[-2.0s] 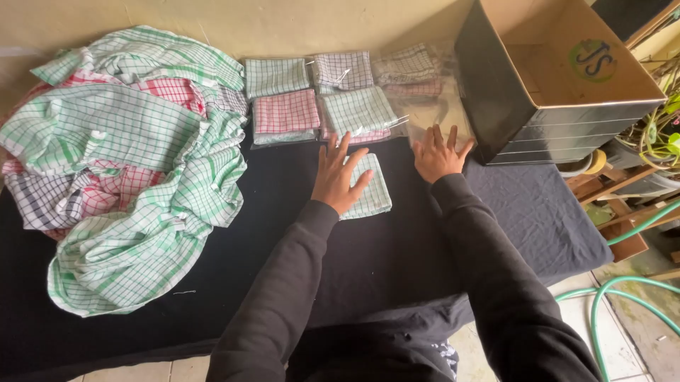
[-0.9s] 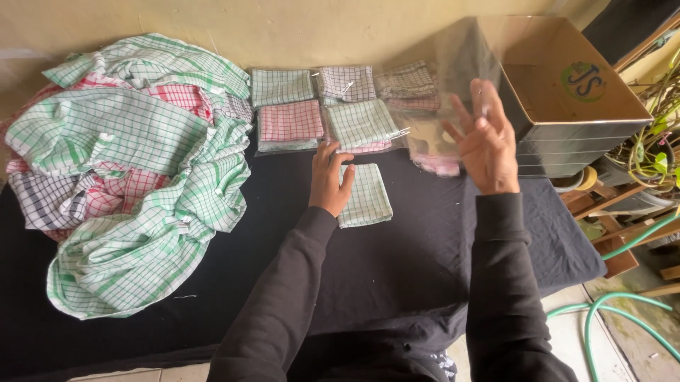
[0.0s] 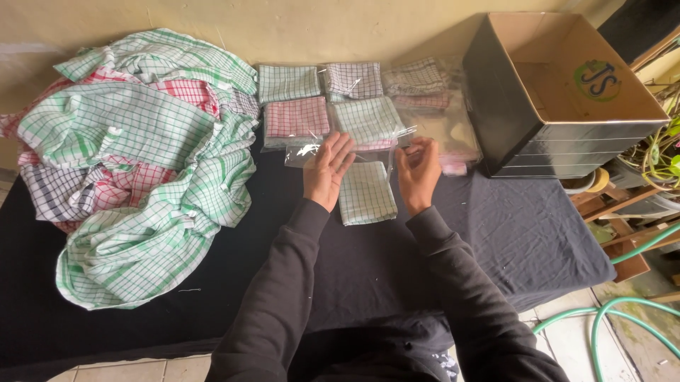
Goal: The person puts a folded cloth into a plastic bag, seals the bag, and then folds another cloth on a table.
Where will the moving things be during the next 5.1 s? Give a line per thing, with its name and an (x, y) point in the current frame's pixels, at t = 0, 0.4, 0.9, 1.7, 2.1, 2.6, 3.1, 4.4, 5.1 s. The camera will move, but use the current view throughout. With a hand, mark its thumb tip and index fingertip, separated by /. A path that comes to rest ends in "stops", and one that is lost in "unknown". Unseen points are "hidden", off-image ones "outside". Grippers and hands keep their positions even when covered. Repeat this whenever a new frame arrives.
clear plastic bag: (348, 155) (347, 153) (349, 158) (351, 166) (347, 164) (349, 152) (303, 149) (288, 145) (298, 135)
left hand: (325, 142)/(337, 132) (334, 144)/(345, 138) (329, 145)/(340, 140) (315, 144)/(322, 143) (314, 139)/(315, 142) (361, 153)/(349, 129) (310, 139)/(280, 119) (292, 137)/(262, 113) (309, 145)/(305, 122)
right hand: (401, 149)/(414, 139) (396, 165)/(371, 156) (375, 174)/(357, 166) (356, 191)/(340, 169) (353, 187)/(349, 157) (345, 187)/(358, 145) (391, 171)/(401, 167) (363, 185)/(366, 169) (366, 163)/(364, 147)

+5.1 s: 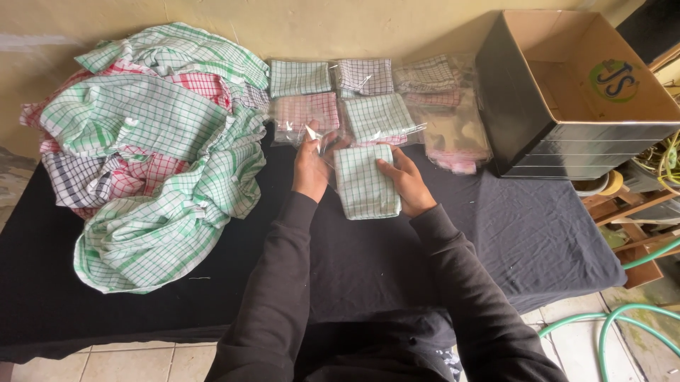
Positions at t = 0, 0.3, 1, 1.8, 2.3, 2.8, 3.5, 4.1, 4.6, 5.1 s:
folded green checked cloth: (367, 183) (369, 182) (367, 185) (367, 184) (370, 183) (371, 181) (369, 175) (360, 164) (361, 161) (359, 157)
clear plastic bag: (308, 129) (325, 129) (341, 119) (353, 114) (359, 107) (357, 106) (351, 110) (343, 131) (348, 138) (351, 142)
left hand: (318, 140)/(315, 118) (324, 142)/(324, 113) (349, 155)/(345, 126) (354, 144)/(356, 131) (376, 168)/(369, 129) (373, 164)/(369, 132) (363, 153)/(364, 146) (353, 140)/(359, 135) (361, 155)/(363, 139) (358, 162)/(360, 139)
right hand: (375, 159)/(373, 143) (376, 164)/(379, 144) (385, 161)/(384, 145) (386, 155)/(401, 142) (385, 156)/(404, 143) (390, 153)/(405, 145) (388, 159)/(408, 147) (381, 164)/(389, 151) (382, 162)/(387, 154) (376, 167)/(386, 152)

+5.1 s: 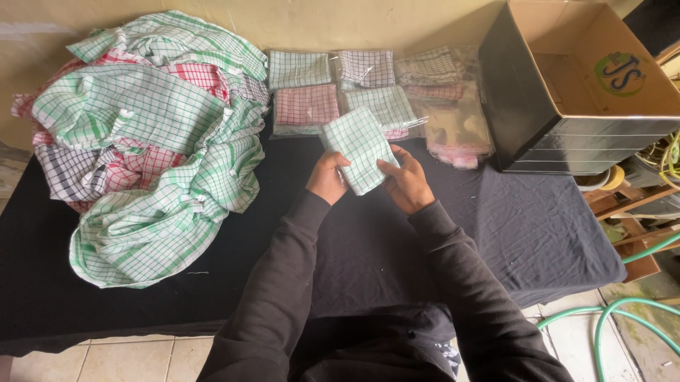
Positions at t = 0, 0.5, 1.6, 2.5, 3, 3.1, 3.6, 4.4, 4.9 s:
folded green checked cloth: (359, 151) (353, 148) (379, 111) (362, 141) (370, 137) (370, 137) (367, 140) (359, 138) (338, 133)
clear plastic bag: (351, 136) (353, 146) (379, 113) (364, 144) (372, 139) (373, 139) (369, 142) (361, 140) (344, 138)
left hand: (358, 156)/(360, 132) (346, 136)/(353, 130) (332, 126)/(370, 128) (343, 132)/(342, 121) (349, 133)/(349, 120) (355, 136)/(353, 122) (353, 134)/(355, 128) (324, 122)/(335, 111) (316, 124)/(327, 116)
right hand: (376, 161)/(387, 146) (392, 148)/(405, 137) (403, 145)/(393, 127) (379, 145)/(369, 140) (388, 140)/(376, 139) (389, 138)/(376, 140) (384, 160)/(378, 159) (378, 155)/(372, 159) (378, 156)/(383, 154)

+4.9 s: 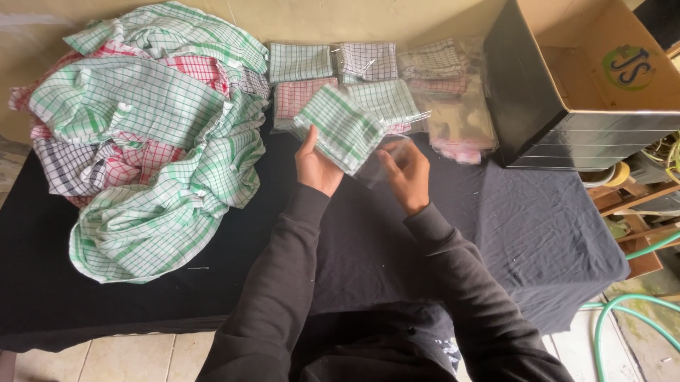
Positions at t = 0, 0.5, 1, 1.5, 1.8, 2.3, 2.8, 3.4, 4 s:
folded green checked cloth: (339, 128) (339, 132) (344, 134) (341, 144) (349, 146) (332, 137) (341, 140) (358, 122) (371, 142)
clear plastic bag: (345, 134) (345, 136) (349, 138) (349, 152) (358, 159) (341, 147) (350, 150) (358, 123) (374, 142)
left hand: (316, 119)/(328, 111) (309, 117)/(322, 109) (291, 114)/(331, 105) (301, 123)/(336, 111) (313, 124)/(344, 112) (308, 119)/(337, 106) (327, 121)/(350, 113) (337, 126)/(329, 116) (344, 134)/(353, 130)
right hand: (380, 152)/(384, 150) (392, 158)/(369, 140) (374, 163)/(356, 140) (358, 184)/(339, 150) (360, 185)/(345, 142) (359, 181)/(340, 152) (358, 163)/(347, 147) (406, 139)/(382, 125) (404, 135)/(397, 135)

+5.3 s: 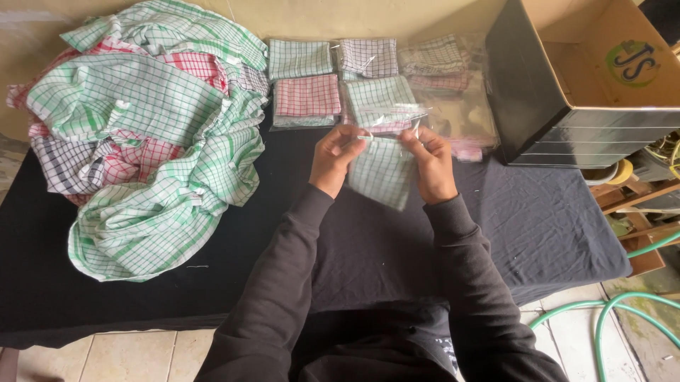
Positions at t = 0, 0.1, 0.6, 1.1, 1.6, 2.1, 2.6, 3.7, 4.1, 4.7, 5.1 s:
folded green checked cloth: (381, 172) (384, 171) (375, 170) (362, 143) (313, 85) stops
clear plastic bag: (384, 161) (385, 159) (379, 160) (364, 139) (315, 86) stops
loose green checked cloth: (124, 98) (124, 98) (124, 98) (124, 98) (124, 98) (124, 98) (124, 98) (124, 98) (124, 98) (131, 63) (237, 134)
left hand: (366, 142)/(362, 134) (352, 134)/(351, 123) (369, 148)/(366, 138) (276, 121)/(293, 119) (281, 125)/(286, 122) (304, 127)/(297, 100) (301, 122)/(301, 97) (339, 118)/(337, 94) (241, 91)/(233, 70) outside/(126, 6) (377, 72)/(349, 84)
right hand: (404, 131)/(401, 138) (402, 135)/(402, 137) (389, 144)/(394, 142) (386, 125)/(386, 120) (343, 99)/(352, 96) (346, 114)/(352, 87) (385, 151)/(378, 137) (394, 164)/(387, 159) (394, 164)/(388, 160) (395, 165)/(387, 163) (387, 167)/(399, 130)

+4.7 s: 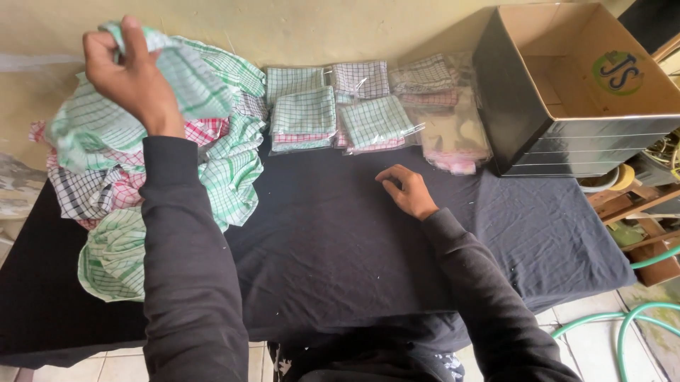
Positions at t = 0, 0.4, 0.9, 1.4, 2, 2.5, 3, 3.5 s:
loose green checked cloth: (133, 101) (222, 162) (275, 196) (295, 198) (299, 199) (324, 188) (336, 151) (335, 180)
left hand: (124, 24)/(127, 53) (348, 100)/(323, 113) (404, 152)/(394, 150) (382, 178)/(374, 133) (373, 178)/(369, 168) (316, 164)/(317, 152) (285, 132)/(284, 110) (348, 176)/(356, 155)
right hand: (385, 182)/(378, 180) (376, 185)/(384, 149) (369, 198)/(369, 195) (399, 170)/(395, 180) (378, 181)/(379, 172) (410, 168)/(422, 172) (436, 159)/(445, 149) (402, 165)/(388, 153)

